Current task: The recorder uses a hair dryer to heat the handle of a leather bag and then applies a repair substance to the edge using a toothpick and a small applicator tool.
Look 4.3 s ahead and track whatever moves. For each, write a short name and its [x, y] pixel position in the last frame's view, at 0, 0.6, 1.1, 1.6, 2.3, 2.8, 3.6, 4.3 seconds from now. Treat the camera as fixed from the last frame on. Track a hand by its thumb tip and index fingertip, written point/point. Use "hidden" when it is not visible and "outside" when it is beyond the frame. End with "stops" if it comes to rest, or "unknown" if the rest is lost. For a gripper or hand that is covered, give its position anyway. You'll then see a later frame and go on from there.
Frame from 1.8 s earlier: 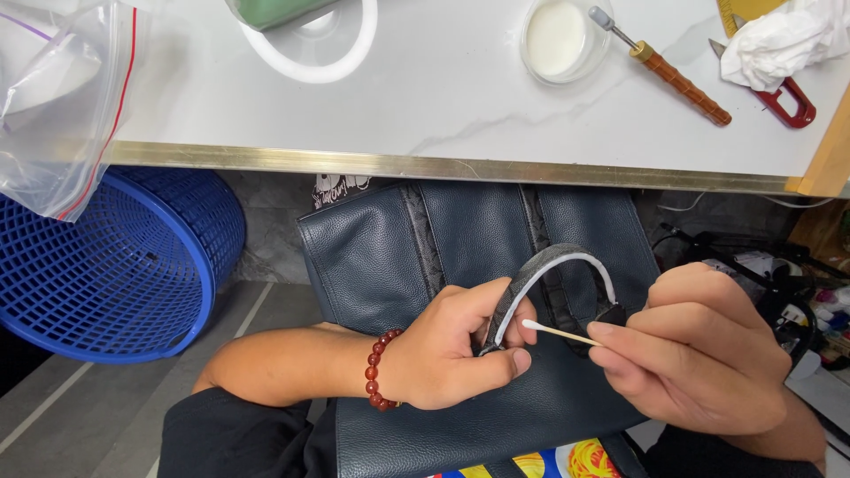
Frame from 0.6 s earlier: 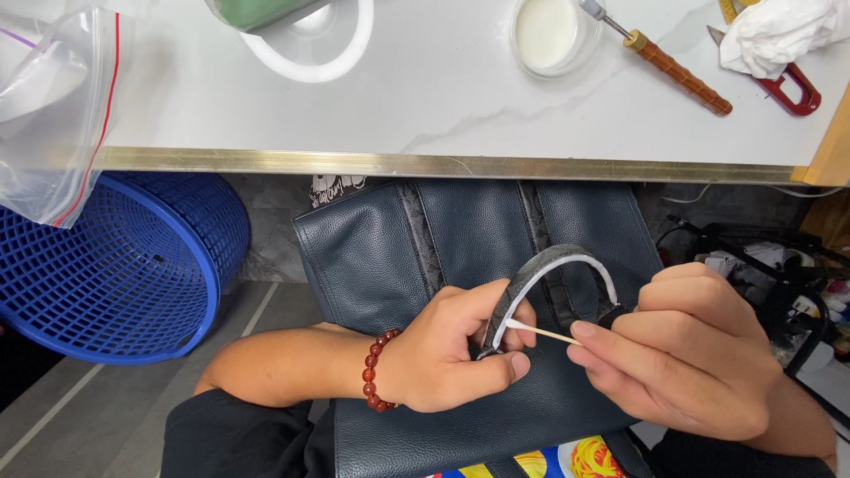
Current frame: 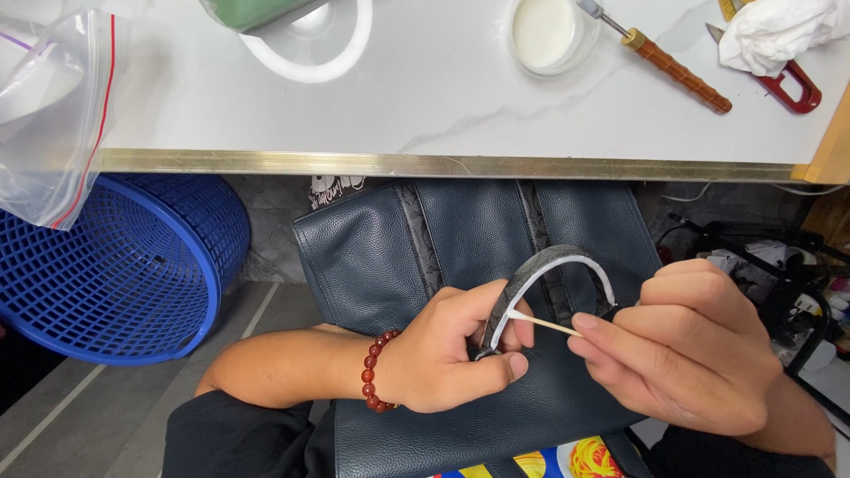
wooden cotton swab: [546, 324] [551, 315] [558, 303] [541, 330] [550, 316] [769, 136] [638, 117] [638, 117]
wooden-handled applicator tool: [657, 57] [657, 57] [657, 57] [657, 57] [657, 57] [657, 57] [659, 45] [690, 98]
small clear plastic cup of white liquid: [551, 32] [551, 32] [551, 32] [551, 32] [551, 32] [551, 32] [551, 32] [603, 93]
dark navy leather bag: [487, 309] [487, 310] [488, 311] [489, 311] [490, 311] [513, 316] [504, 309] [506, 309]
left hand: [521, 366]/[520, 342] [518, 367]/[518, 342] [517, 365]/[516, 342] [519, 366]/[521, 339] [519, 367]/[516, 345] [490, 331]/[492, 321] [496, 328]/[500, 315] [504, 323]/[504, 313]
right hand: [567, 351]/[581, 325] [576, 336]/[590, 311] [578, 321]/[594, 302] [562, 353]/[577, 327] [571, 335]/[588, 314] [783, 158]/[754, 170] [673, 79]/[716, 26] [704, 117]/[717, 94]

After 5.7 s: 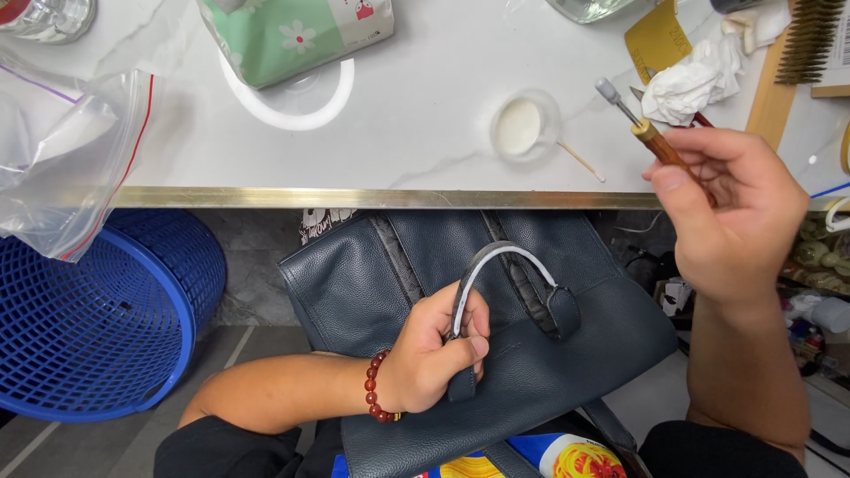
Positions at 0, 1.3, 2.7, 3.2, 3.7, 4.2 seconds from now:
wooden-handled applicator tool: [659, 147] [557, 336] [582, 336] [582, 333] [580, 349] [572, 364]
left hand: [481, 344]/[480, 333] [493, 359]/[488, 343] stops
right hand: [671, 163]/[674, 137] [579, 341]/[582, 321] [628, 356]/[634, 335] [625, 361]/[631, 336] [625, 380]/[628, 354] [617, 386]/[618, 363]

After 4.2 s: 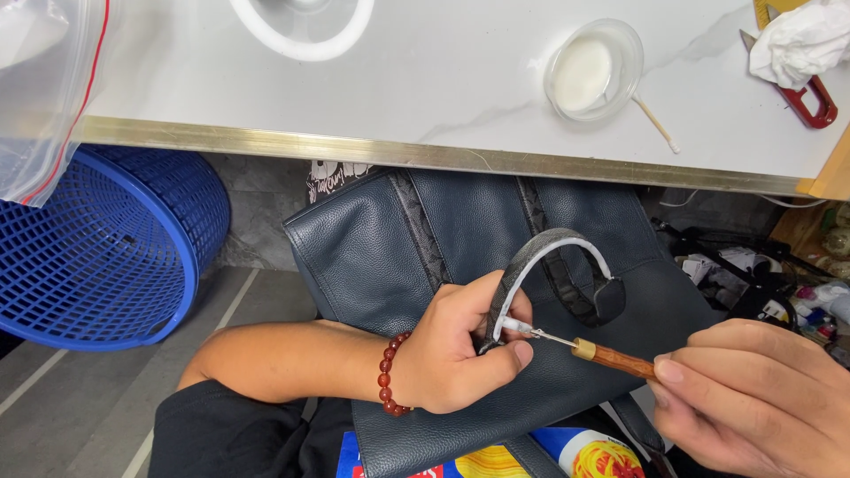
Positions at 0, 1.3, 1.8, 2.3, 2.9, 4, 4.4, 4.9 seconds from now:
wooden-handled applicator tool: [608, 357] [602, 333] [603, 345] [600, 336] [614, 325] [604, 342] stops
right hand: [652, 381]/[663, 361] [653, 345]/[664, 326] [651, 356]/[660, 332] [647, 351]/[653, 324] [656, 335]/[673, 313] [651, 355]/[664, 330] [648, 359]/[661, 333] [652, 365]/[659, 339]

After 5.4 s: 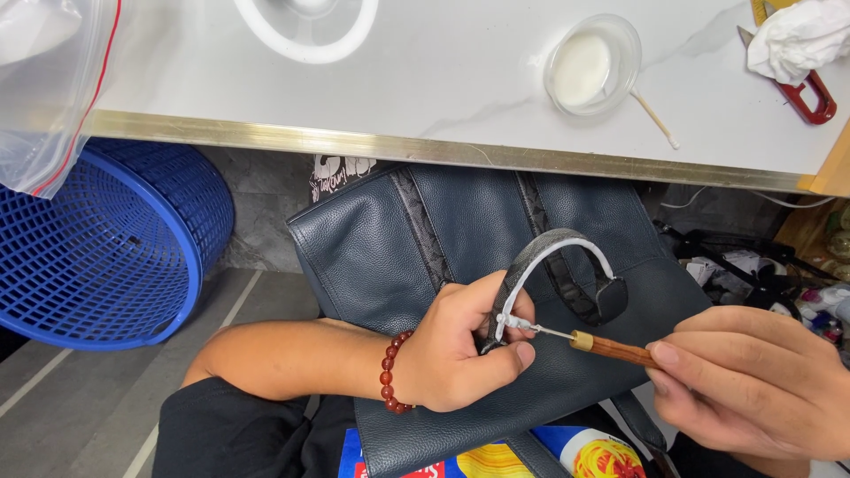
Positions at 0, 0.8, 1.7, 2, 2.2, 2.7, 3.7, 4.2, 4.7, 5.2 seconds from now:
wooden-handled applicator tool: [604, 347] [605, 353] [609, 359] [613, 360] [623, 344] [635, 337] [608, 349] [609, 338] [619, 324] [617, 317]
right hand: [653, 372]/[659, 342] [651, 363]/[661, 343] [656, 374]/[666, 356] [658, 373]/[672, 356] [666, 373]/[673, 348] [678, 356]/[689, 331] [653, 358]/[664, 336] [655, 350]/[664, 328] [658, 338]/[679, 316] [653, 335]/[674, 315]

